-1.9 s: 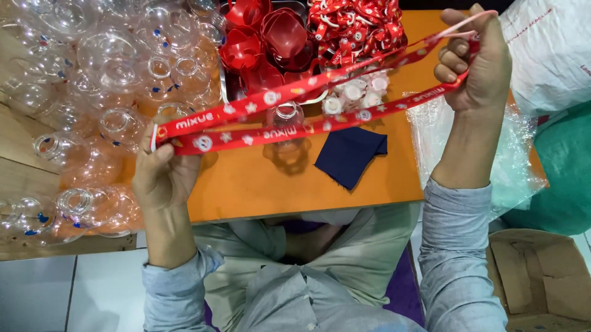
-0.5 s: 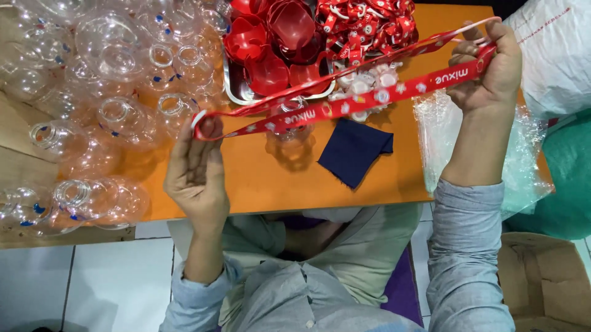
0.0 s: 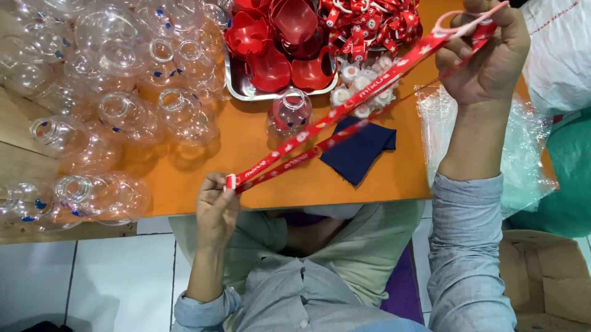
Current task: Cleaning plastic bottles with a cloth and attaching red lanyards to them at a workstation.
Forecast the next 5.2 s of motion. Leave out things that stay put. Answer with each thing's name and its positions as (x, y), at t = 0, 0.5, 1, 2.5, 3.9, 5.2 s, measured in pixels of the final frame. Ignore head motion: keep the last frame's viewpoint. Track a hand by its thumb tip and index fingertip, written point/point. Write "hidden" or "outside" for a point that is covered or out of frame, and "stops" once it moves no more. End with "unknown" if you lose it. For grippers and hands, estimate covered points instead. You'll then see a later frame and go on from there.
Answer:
red printed lanyard: (365, 103) (362, 124) (324, 153) (296, 161) stops
left hand: (230, 189)/(223, 185) (255, 183)/(245, 163) (310, 114)/(290, 80) (277, 95)/(278, 98) (264, 105)/(264, 113) (271, 120)/(272, 119)
right hand: (491, 11)/(467, 6) (446, 14)/(431, 38) (334, 109)/(327, 136) (304, 94)/(302, 99) (309, 101)/(309, 111) (305, 112)/(308, 120)

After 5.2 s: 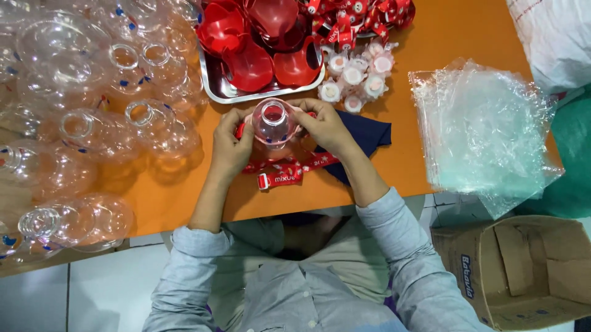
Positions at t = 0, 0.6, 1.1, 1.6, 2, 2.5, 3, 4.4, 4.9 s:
clear plastic bottle: (274, 126) (274, 128) (276, 127) (273, 131) (274, 128) (269, 133) stops
white crown-shaped bottle cap: hidden hidden hidden hidden hidden hidden hidden (334, 80) (283, 104)
left hand: (253, 124)/(254, 122) (253, 129)/(247, 132) (251, 118)/(254, 130) (246, 129)/(247, 132) (238, 123)/(236, 126) (245, 130)/(242, 138) (241, 125)/(240, 132) (285, 144)/(256, 101) (288, 146)/(264, 102)
right hand: (289, 112)/(293, 121) (294, 115)/(298, 117) (288, 114)/(294, 124) (293, 117)/(296, 123) (296, 115)/(299, 120) (301, 120)/(299, 114) (310, 122)/(305, 112) (331, 90)/(330, 60) (285, 113)/(274, 92)

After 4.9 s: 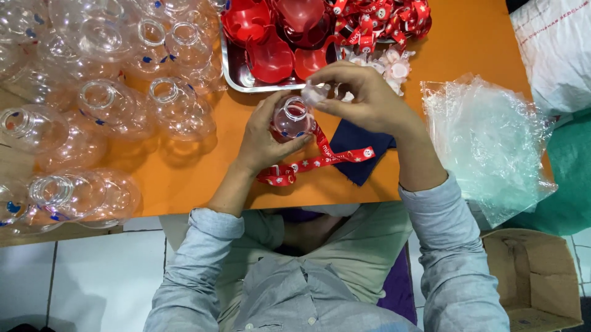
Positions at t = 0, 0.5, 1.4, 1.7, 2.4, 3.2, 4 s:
white crown-shaped bottle cap: (315, 94) (294, 106) (293, 104) (294, 104) (294, 106) (295, 103) (299, 103)
right hand: (316, 103)/(307, 82) (297, 120)/(283, 102) (291, 119)/(281, 93) (282, 132)/(279, 68) (296, 119)/(280, 95) (287, 118)/(289, 81) (304, 148)/(320, 85)

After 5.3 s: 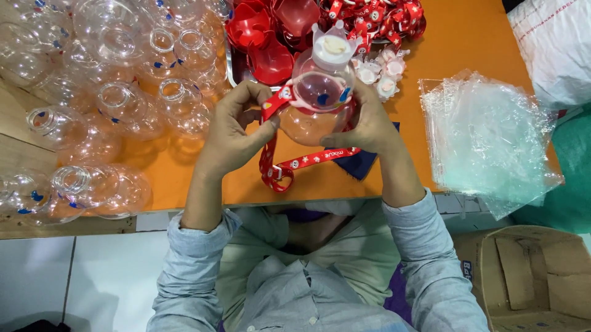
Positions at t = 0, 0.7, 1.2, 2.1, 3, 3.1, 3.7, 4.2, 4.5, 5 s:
red printed lanyard: (277, 164) (305, 155) (291, 103) (324, 119) (341, 147) (331, 143) (279, 168) (280, 166) (281, 166) (285, 164)
clear plastic bottle: (319, 100) (356, 46) (430, 34) (532, 17) (402, 42) (392, 48) (319, 110) (299, 112) (297, 119) (300, 118)
white crown-shaped bottle cap: (332, 48) hidden hidden hidden hidden hidden (323, 66) (301, 85) (298, 97) (302, 96)
left hand: (279, 117)/(271, 105) (272, 98)/(285, 99) (257, 89)/(258, 85) (278, 120)/(291, 105) (324, 89)/(328, 48) (324, 85)/(332, 50) (260, 119)/(256, 113) (272, 109)/(267, 110) (276, 117)/(273, 116) (255, 129)/(256, 113)
right hand: (315, 144)/(318, 75) (359, 93)/(360, 16) unknown

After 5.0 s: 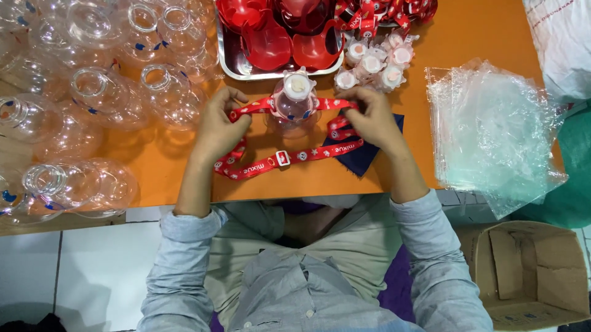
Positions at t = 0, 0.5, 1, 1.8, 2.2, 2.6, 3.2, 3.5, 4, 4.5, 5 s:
red printed lanyard: (281, 159) (293, 141) (304, 143) (303, 158) (305, 163) (301, 138) (297, 141) stops
white crown-shaped bottle cap: (296, 86) (296, 86) (296, 86) (296, 86) (296, 86) (296, 86) (296, 86) (296, 86) (296, 86) (296, 86) (306, 93)
left hand: (250, 120)/(250, 103) (208, 121)/(213, 106) (208, 143)/(212, 131) (273, 167)/(272, 158) (286, 174)/(286, 158) (277, 149)/(277, 145) (278, 150)/(268, 139) (272, 150)/(264, 144) (285, 153)/(272, 133) (266, 145)/(264, 140) (235, 149)/(240, 145)
right hand: (346, 115)/(335, 96) (408, 85)/(408, 71) (408, 91)/(407, 80) (319, 164)/(321, 153) (316, 170)/(322, 162) (324, 133)/(329, 130) (325, 121)/(326, 122) (326, 121)/(331, 121) (329, 110)/(332, 90) (323, 115)/(327, 104) (338, 116)/(342, 112)

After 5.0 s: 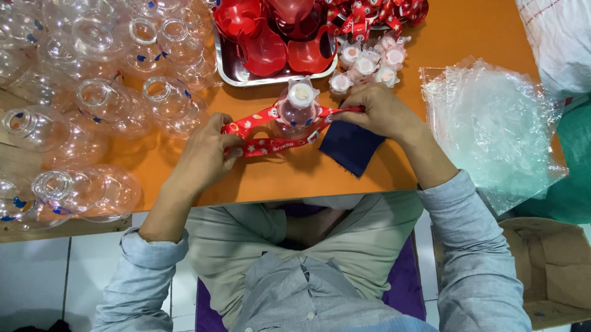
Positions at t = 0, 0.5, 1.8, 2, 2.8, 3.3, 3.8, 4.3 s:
red printed lanyard: (294, 141) (290, 142) (291, 132) (291, 133) (289, 127) (290, 132) (292, 126) (285, 126)
clear plastic bottle: (297, 114) (300, 113) (297, 112) (297, 112) (297, 112) (297, 112) (298, 109) (287, 107)
white crown-shaped bottle cap: (301, 94) (307, 93) (299, 91) (299, 91) (299, 91) (299, 91) (305, 88) (290, 87)
left hand: (235, 151)/(240, 147) (246, 153)/(235, 154) (224, 151)/(223, 108) (236, 149)/(231, 113) (217, 101)/(222, 93) (262, 60)/(262, 46) (290, 68)/(302, 57) (287, 67)/(302, 58)
right hand: (334, 116)/(338, 112) (342, 106)/(351, 110) (358, 99)/(360, 101) (358, 98)/(358, 97) (353, 86)/(353, 80) (327, 79)/(330, 80) (310, 82)/(309, 78) (308, 76)/(306, 74)

